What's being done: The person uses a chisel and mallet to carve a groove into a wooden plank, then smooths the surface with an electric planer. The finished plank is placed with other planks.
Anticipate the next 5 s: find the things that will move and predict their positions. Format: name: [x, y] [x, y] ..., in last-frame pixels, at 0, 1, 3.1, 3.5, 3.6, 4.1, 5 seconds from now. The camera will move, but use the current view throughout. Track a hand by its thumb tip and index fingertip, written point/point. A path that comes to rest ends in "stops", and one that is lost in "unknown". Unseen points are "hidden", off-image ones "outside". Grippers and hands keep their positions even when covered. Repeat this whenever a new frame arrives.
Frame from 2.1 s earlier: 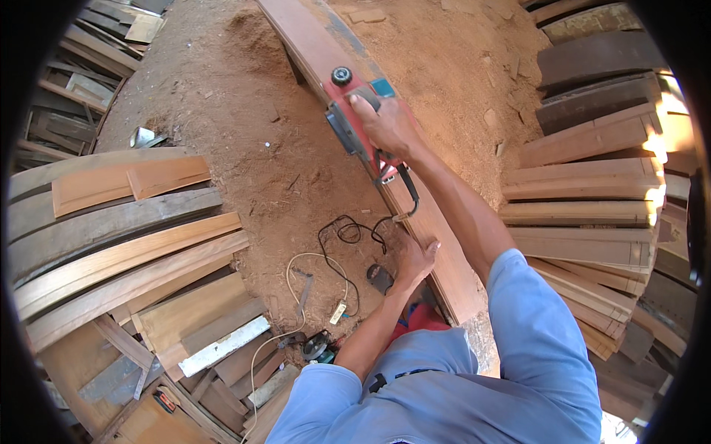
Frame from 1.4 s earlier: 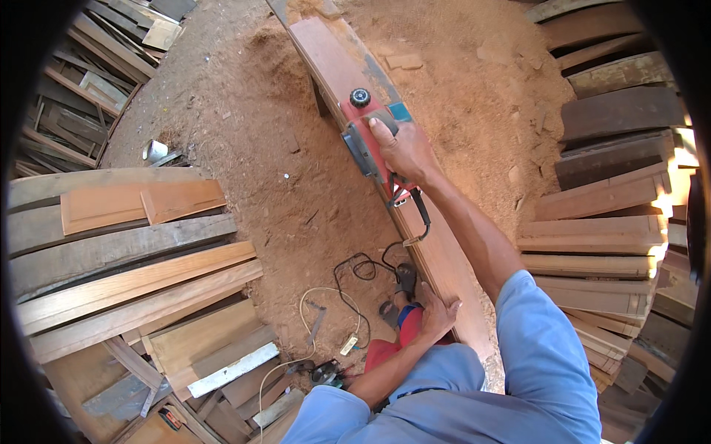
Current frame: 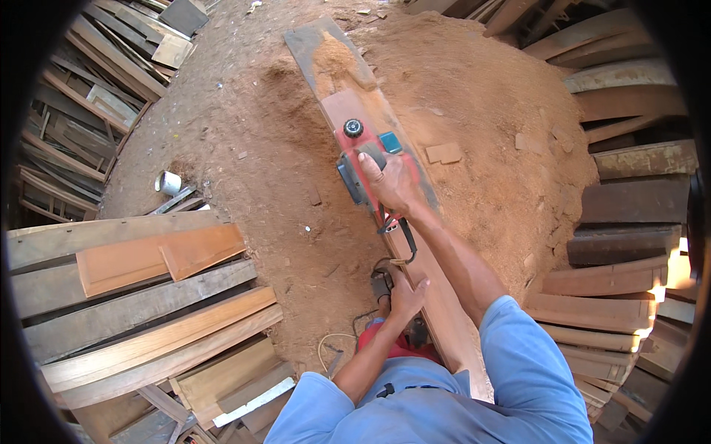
red electric planer: [372, 169] [345, 110] [505, 416] [535, 373] [536, 367] [531, 381] [483, 422]
long reddish wooden plank: [409, 242] [403, 213] [416, 271] [407, 242] [405, 236] [416, 269] [426, 276]
left hand: [426, 279]/[402, 267] [430, 282]/[396, 264] [451, 346]/[455, 344] [435, 336]/[455, 330] [430, 322]/[451, 315] [433, 323]/[474, 307] [403, 413]/[392, 404]
right hand: [362, 157]/[373, 167] [345, 91]/[349, 101] [518, 424]/[515, 419] [552, 387]/[548, 377] [555, 380]/[549, 370] [546, 388]/[536, 382] [483, 436]/[483, 423]

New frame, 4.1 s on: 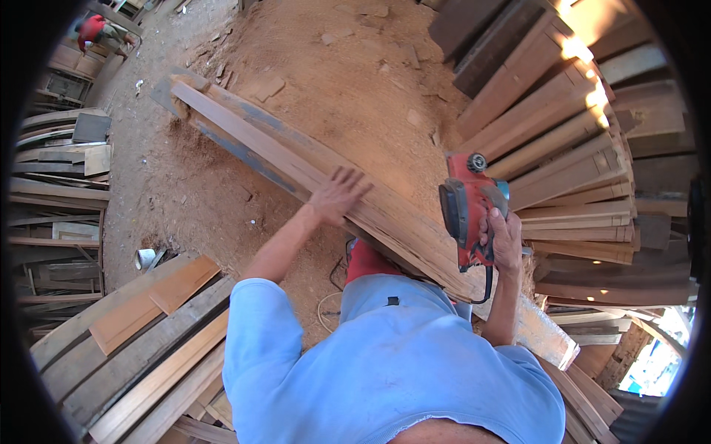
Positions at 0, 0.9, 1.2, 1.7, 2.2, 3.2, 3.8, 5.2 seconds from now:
red electric planer: [471, 211] [476, 299] [461, 293] [437, 279] [414, 264] [339, 206] [417, 265] [440, 275]
long reddish wooden plank: [328, 191] [329, 170] stops
left hand: [343, 218]/[370, 181] [413, 337]/[399, 333] [415, 332]/[404, 330] [423, 316]/[410, 311] [456, 306]/[444, 287] [422, 291]/[409, 280] [397, 257]/[388, 245] [460, 312]/[459, 300]
right hand: [494, 207]/[484, 212] [487, 315]/[484, 302] [471, 307]/[468, 291] [442, 287]/[443, 276] [415, 269]/[417, 255] [325, 200]/[340, 194] [423, 292]/[421, 272] [449, 296]/[449, 281]

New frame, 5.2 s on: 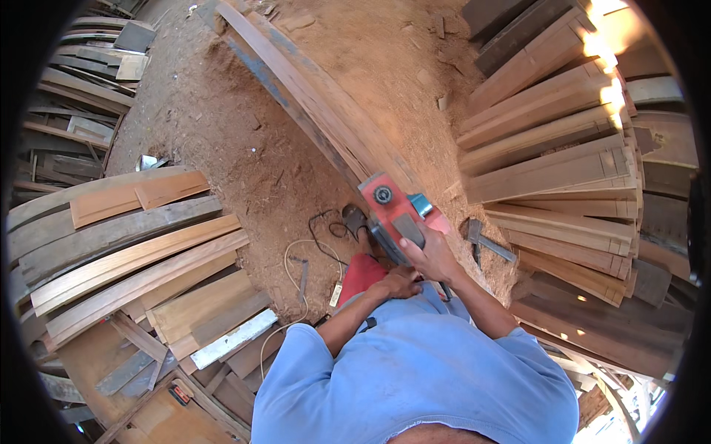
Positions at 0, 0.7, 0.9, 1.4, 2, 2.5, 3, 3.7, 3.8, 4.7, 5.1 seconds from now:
red electric planer: [400, 220] [321, 125] [308, 102] [284, 74] [265, 55] [246, 34] [234, 22] [222, 10] [217, 10] [302, 40] [407, 117]
left hand: [418, 287]/[421, 275] [382, 244]/[372, 217] [351, 193]/[337, 183] [327, 144]/[313, 135] [328, 148]/[319, 143] [268, 87]/[271, 89] [272, 79]/[265, 85] [275, 83]/[268, 90] [274, 84]/[267, 91] [258, 88]/[249, 93] [322, 102]/[294, 106]
right hand: [402, 242]/[410, 234] [311, 122]/[332, 132] [298, 96]/[318, 109] [273, 69]/[294, 81] [250, 47]/[275, 59] [234, 29]/[252, 40] [223, 16]/[238, 25] [211, 3]/[223, 12] [205, 3]/[220, 12] [304, 31]/[314, 48] [415, 116]/[413, 124]

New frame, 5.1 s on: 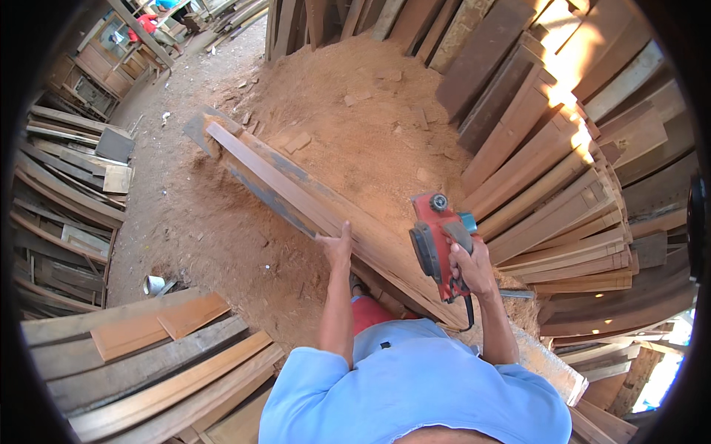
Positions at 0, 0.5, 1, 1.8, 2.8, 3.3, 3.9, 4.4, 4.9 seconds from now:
red electric planer: [444, 242] [494, 284] [482, 281] [459, 279] [436, 267] [437, 272] [488, 323] [473, 345] [453, 333]
long reddish wooden plank: [339, 233] [355, 245] [349, 254] [348, 254] [343, 233] [341, 242] [351, 239] stops
left hand: [345, 225]/[317, 231] [385, 270]/[371, 277] [361, 229]/[316, 250] [357, 254]/[327, 254] [350, 228]/[314, 227] [333, 232]/[310, 225] [409, 328]/[414, 321] [408, 334]/[416, 326] [412, 334]/[425, 325]
right hand: [453, 243]/[448, 244] [502, 281]/[497, 283] [496, 279]/[488, 281] [471, 277]/[468, 283] [445, 266]/[446, 273] [449, 276]/[449, 282] [495, 330]/[489, 329] [481, 362]/[480, 350] [460, 346]/[461, 336]

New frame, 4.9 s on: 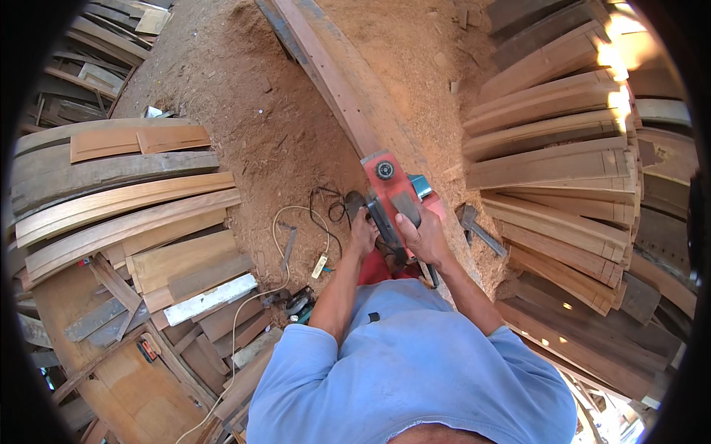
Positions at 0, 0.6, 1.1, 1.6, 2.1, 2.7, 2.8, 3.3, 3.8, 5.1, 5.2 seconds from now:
red electric planer: [398, 202] [384, 171] [365, 135] [350, 115] [333, 82] [315, 51] [308, 44] [297, 22] [292, 13] outside outside
long reddish wooden plank: [351, 111] [351, 111] [351, 111] [351, 111] [351, 111] [351, 111] [351, 111] [351, 111] [345, 103] [341, 68] [340, 68]
left hand: [361, 206]/[379, 204] [364, 207]/[377, 208] [394, 232]/[395, 222] [391, 254]/[393, 243] [366, 228]/[368, 221] [354, 207]/[354, 203] [350, 201]/[350, 194] [367, 159]/[366, 161] [363, 132]/[350, 144] [322, 31]/[300, 31] [323, 32]/[300, 33]
right hand: [398, 216]/[407, 216] [380, 179]/[390, 183] [359, 136]/[372, 142] [343, 109]/[357, 117] [325, 74]/[340, 88] [306, 42]/[324, 61] [300, 32]/[317, 48] [290, 12]/[304, 28] [279, 3]/[298, 17] outside outside

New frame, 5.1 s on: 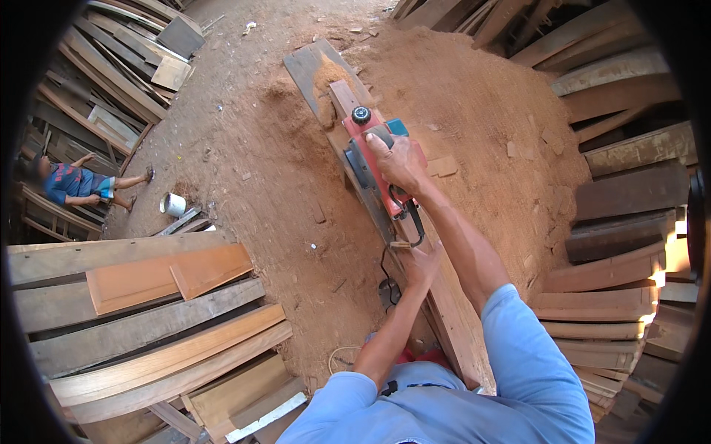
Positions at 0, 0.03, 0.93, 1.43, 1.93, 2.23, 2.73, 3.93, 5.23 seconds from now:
red electric planer: [377, 153] [375, 151] [342, 90] [421, 146] [483, 322] [482, 363] [484, 382] [408, 441] [319, 385]
long reddish wooden plank: [422, 239] [421, 237] [411, 226] [411, 221] [412, 226] [412, 226] [412, 226] [413, 274] [439, 246]
left hand: [435, 241]/[405, 228] [436, 243]/[403, 230] [437, 253]/[398, 238] [435, 267]/[408, 242] [483, 291]/[490, 282] [490, 329]/[482, 317] [501, 346]/[497, 336] [457, 388]/[479, 378] [470, 369]/[492, 363]
right hand: [370, 136]/[381, 156] [368, 134]/[379, 154] [334, 64]/[346, 90] [431, 128]/[425, 140] [491, 333]/[489, 323] [488, 376]/[485, 370] [494, 391]/[488, 388] [423, 443]/[411, 441] [323, 394]/[317, 388]

